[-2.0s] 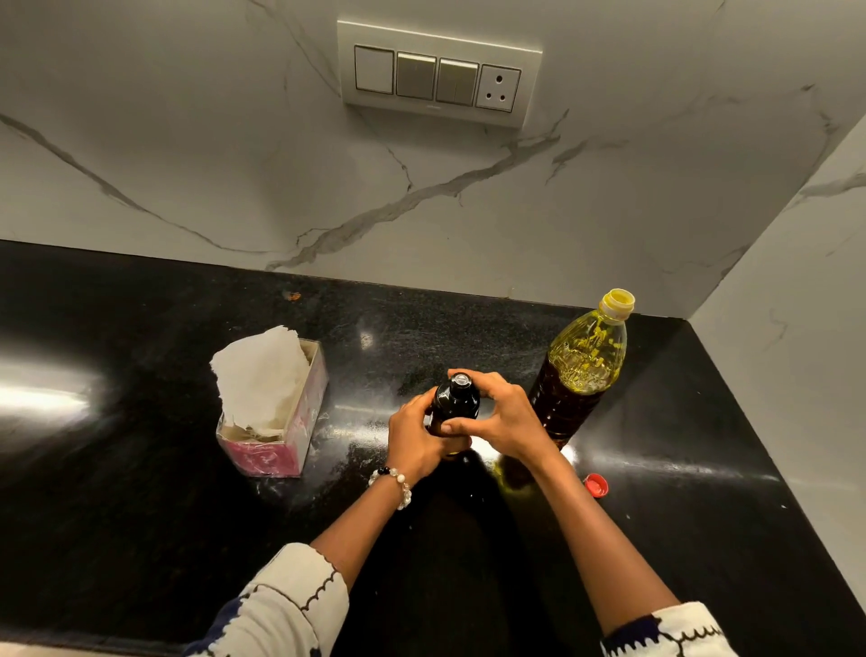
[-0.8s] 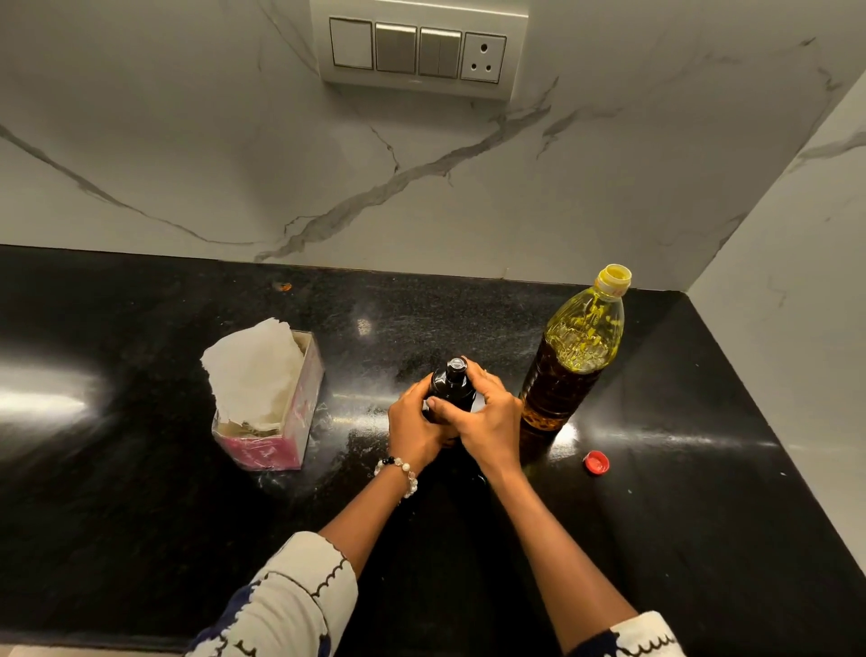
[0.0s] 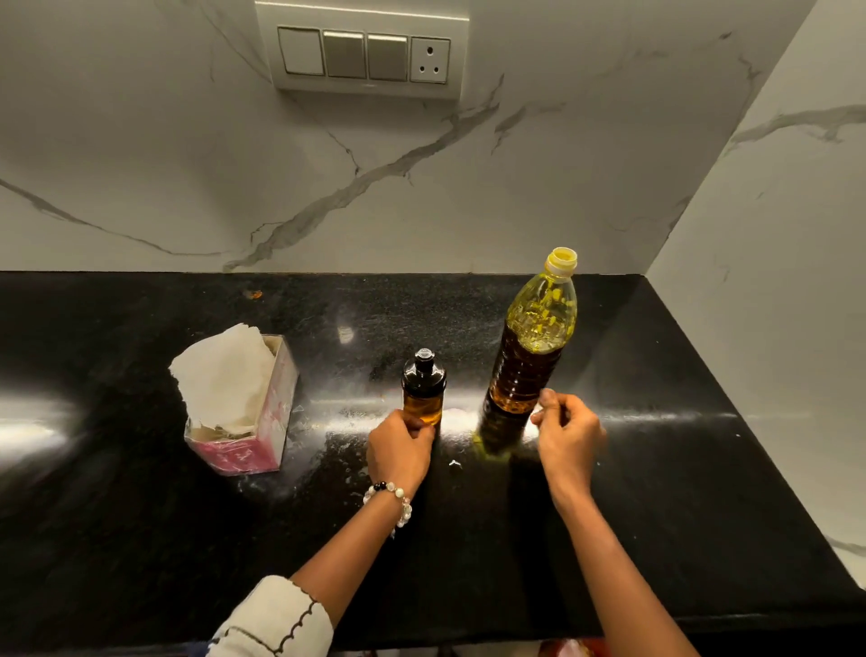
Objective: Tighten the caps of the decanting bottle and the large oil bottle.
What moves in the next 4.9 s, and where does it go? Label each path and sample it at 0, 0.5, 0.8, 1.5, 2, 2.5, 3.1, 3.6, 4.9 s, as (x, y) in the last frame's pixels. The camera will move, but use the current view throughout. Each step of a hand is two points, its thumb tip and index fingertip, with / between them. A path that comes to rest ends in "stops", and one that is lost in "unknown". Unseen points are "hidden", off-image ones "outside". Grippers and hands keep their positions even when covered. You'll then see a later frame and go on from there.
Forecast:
red bottle cap: (565, 436) (568, 434) (592, 364) (567, 248) (564, 254) stops
left hand: (428, 426)/(419, 425) (524, 406)/(518, 404) (551, 344)/(518, 317) (583, 292)/(563, 266) (584, 295)/(564, 272) (585, 296)/(563, 270) (584, 300)/(559, 278) (584, 297)/(566, 274) (581, 302)/(553, 272)
right hand: (548, 392)/(537, 405) (559, 434)/(563, 418) (595, 350)/(594, 340) (550, 262)/(561, 245) (565, 263)/(542, 238) (559, 260)/(552, 243) (533, 253)/(583, 263) (553, 272)/(544, 246) (535, 252)/(564, 246)

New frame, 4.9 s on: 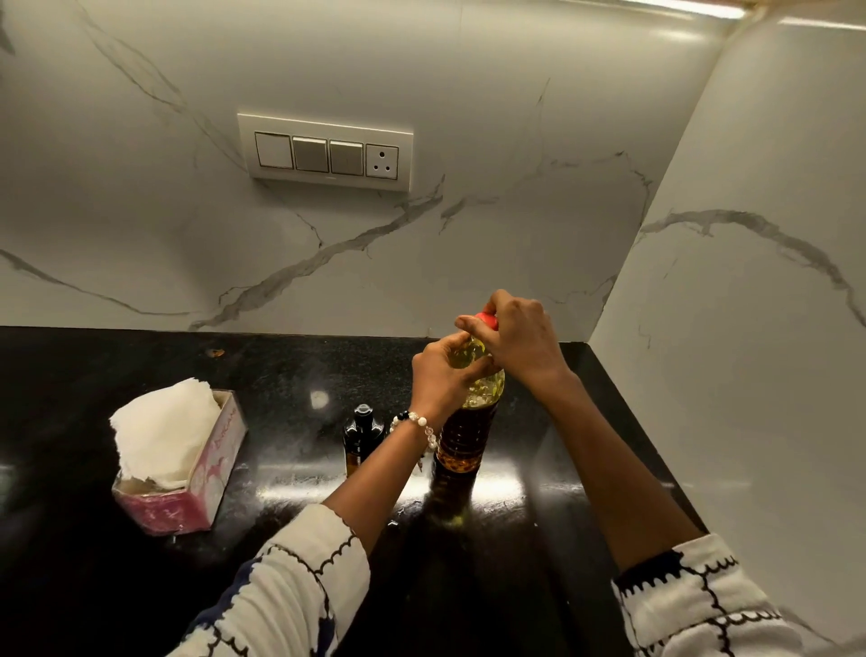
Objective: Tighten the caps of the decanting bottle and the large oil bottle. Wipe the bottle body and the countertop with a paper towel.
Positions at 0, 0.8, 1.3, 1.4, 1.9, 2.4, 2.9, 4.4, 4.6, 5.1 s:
white paper towel sheet: hidden (153, 427) (134, 420) (132, 419) (135, 415) (144, 416) (141, 417) (163, 410) (166, 409) (222, 355)
left hand: (500, 362)/(479, 335) (111, 413)/(117, 410) (90, 412)/(103, 421) (96, 405)/(107, 413) (111, 393)/(128, 391) (130, 390)/(138, 384) (144, 388)/(147, 385) (132, 394)/(146, 376) (128, 407)/(172, 396) (154, 369)/(184, 358)
right hand: (458, 317)/(486, 313) (210, 408)/(217, 410) (150, 427)/(159, 426) (135, 430)/(153, 428) (117, 413)/(142, 422) (151, 408)/(155, 410) (141, 378)/(155, 388) (202, 374)/(192, 378) (209, 377)/(194, 382) (282, 341)/(283, 349)

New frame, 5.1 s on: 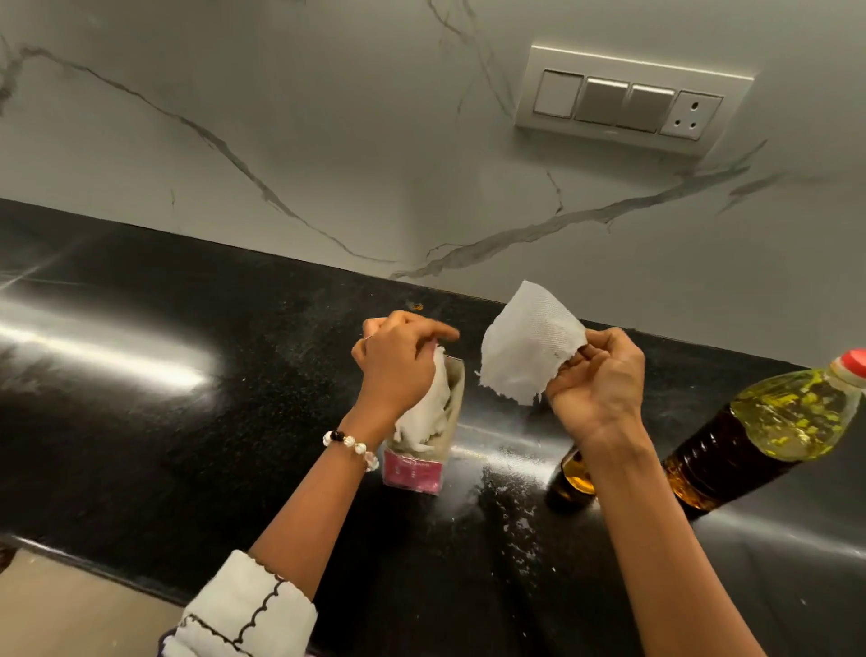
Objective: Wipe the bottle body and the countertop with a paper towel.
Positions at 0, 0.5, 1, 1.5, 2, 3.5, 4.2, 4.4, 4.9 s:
red bottle cap: (855, 363) (855, 363) (855, 363) (855, 363) (855, 363) (844, 355) (845, 351) (837, 350) (834, 353)
white paper towel sheet: (529, 344) (765, 415) outside outside outside (847, 351) (841, 390) (839, 353) (849, 354)
left hand: (433, 337)/(461, 332) (755, 400)/(735, 383) (860, 443)/(843, 429) outside/(865, 424) outside/(854, 428) outside/(826, 351) outside/(837, 347) (855, 397)/(803, 317) (809, 392)/(771, 306)
right hand: (580, 337)/(592, 349) outside/(796, 378) outside outside outside outside outside outside/(860, 346) outside/(858, 348)

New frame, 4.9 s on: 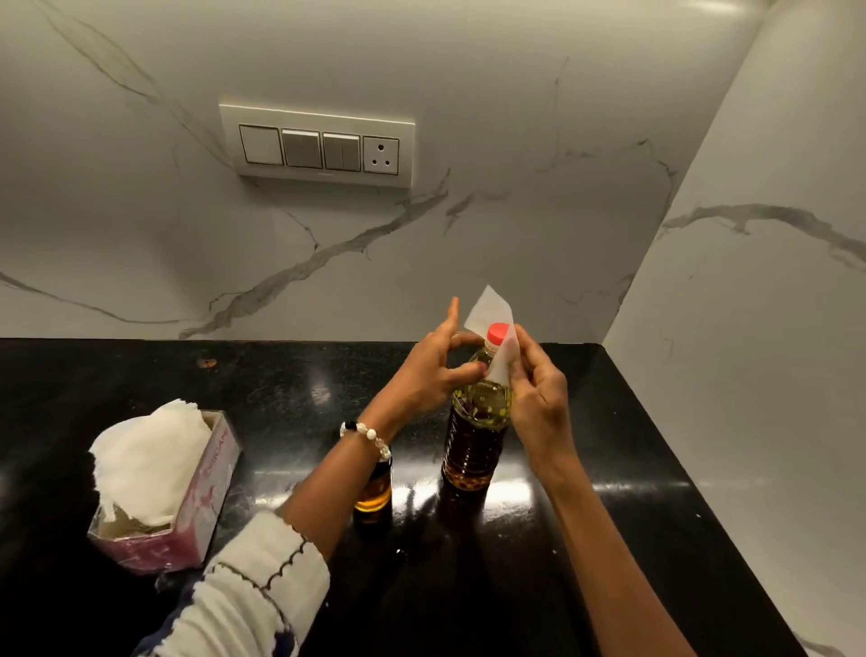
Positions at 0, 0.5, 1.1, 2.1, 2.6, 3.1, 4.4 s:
white paper towel sheet: (501, 332) (510, 355) (512, 388) (501, 399) (496, 404) (499, 397) (493, 416)
left hand: (483, 370)/(455, 303) (503, 378)/(477, 342) (487, 381)/(490, 340) (502, 358)/(497, 326) (489, 353)/(491, 320) (476, 355)/(493, 324) (492, 388)/(489, 350)
right hand: (510, 350)/(513, 325) (525, 358)/(489, 356) (532, 378)/(503, 362) (507, 395)/(501, 371) (504, 396)/(496, 376) (506, 385)/(495, 368) (524, 385)/(494, 374)

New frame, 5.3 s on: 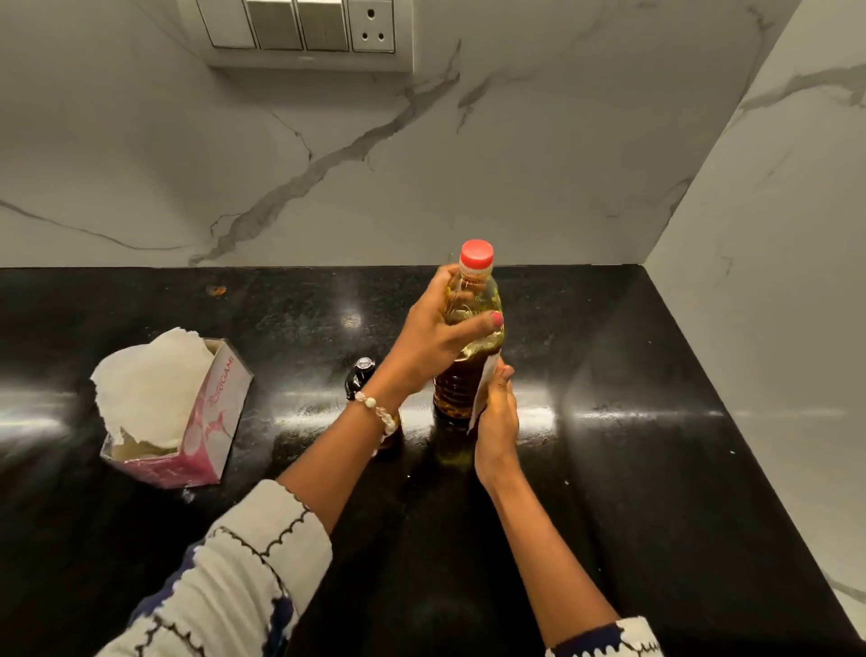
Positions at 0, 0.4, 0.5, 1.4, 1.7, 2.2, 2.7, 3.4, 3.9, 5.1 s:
large plastic oil bottle: (467, 344) (471, 341) (472, 341) (467, 337) (465, 337) (472, 340) (475, 334) (445, 299) (470, 286) (556, 335)
red bottle cap: (476, 253) (480, 256) (482, 255) (470, 256) (470, 253) (478, 256) (479, 244) (398, 191) (448, 180) (586, 247)
white paper towel sheet: (482, 393) (484, 387) (484, 385) (489, 372) (480, 394) (489, 388) (498, 382) (511, 383) (500, 402) (476, 420)
left hand: (496, 317)/(481, 278) (492, 327)/(490, 282) (491, 327)/(489, 281) (515, 299)/(475, 274) (495, 310)/(486, 274) (497, 317)/(501, 286) (506, 352)/(453, 294) (485, 304)/(427, 269) (511, 303)/(445, 255) (454, 318)/(456, 309)
right hand: (502, 356)/(485, 345) (515, 331)/(471, 335) (510, 350)/(471, 351) (525, 328)/(484, 327) (497, 348)/(465, 360) (506, 325)/(475, 329) (526, 354)/(489, 350) (517, 368)/(492, 360) (508, 379)/(484, 362) (469, 409)/(464, 395)

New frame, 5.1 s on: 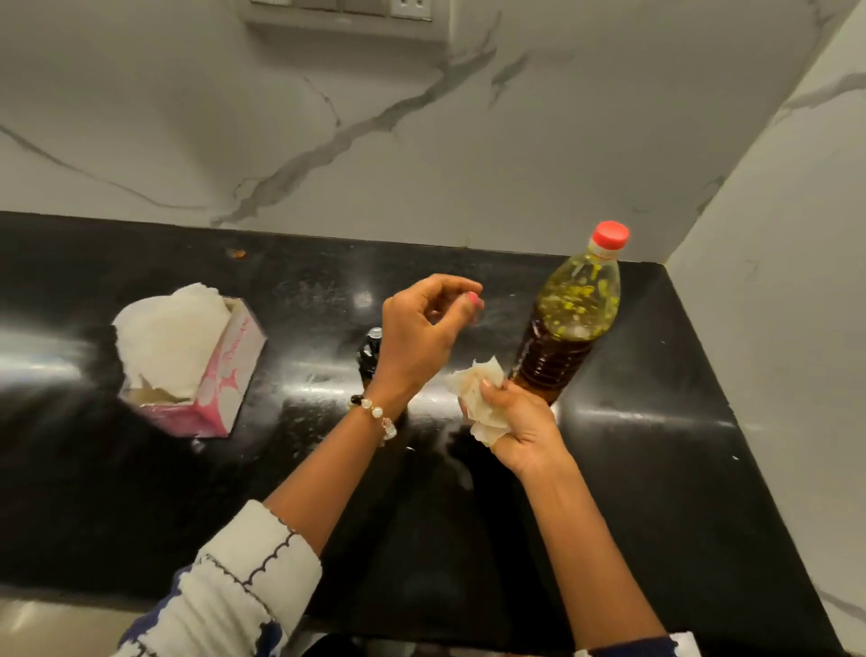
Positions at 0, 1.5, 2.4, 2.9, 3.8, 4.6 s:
small glass oil dispenser with black cap: (371, 363) (356, 368) (357, 366) (350, 357) stops
white paper towel sheet: (482, 400) (385, 341) (386, 340) (376, 345) (367, 317) (377, 318)
left hand: (471, 294)/(473, 285) (390, 367)/(380, 329) (375, 371)/(360, 288) (362, 348)/(363, 315) (356, 351)/(348, 293) (369, 354)/(355, 319)
right hand: (475, 388)/(472, 375) (377, 375)/(388, 333) (386, 361)/(384, 334) (378, 359)/(376, 331) (376, 335)/(373, 313) (382, 340)/(374, 319)

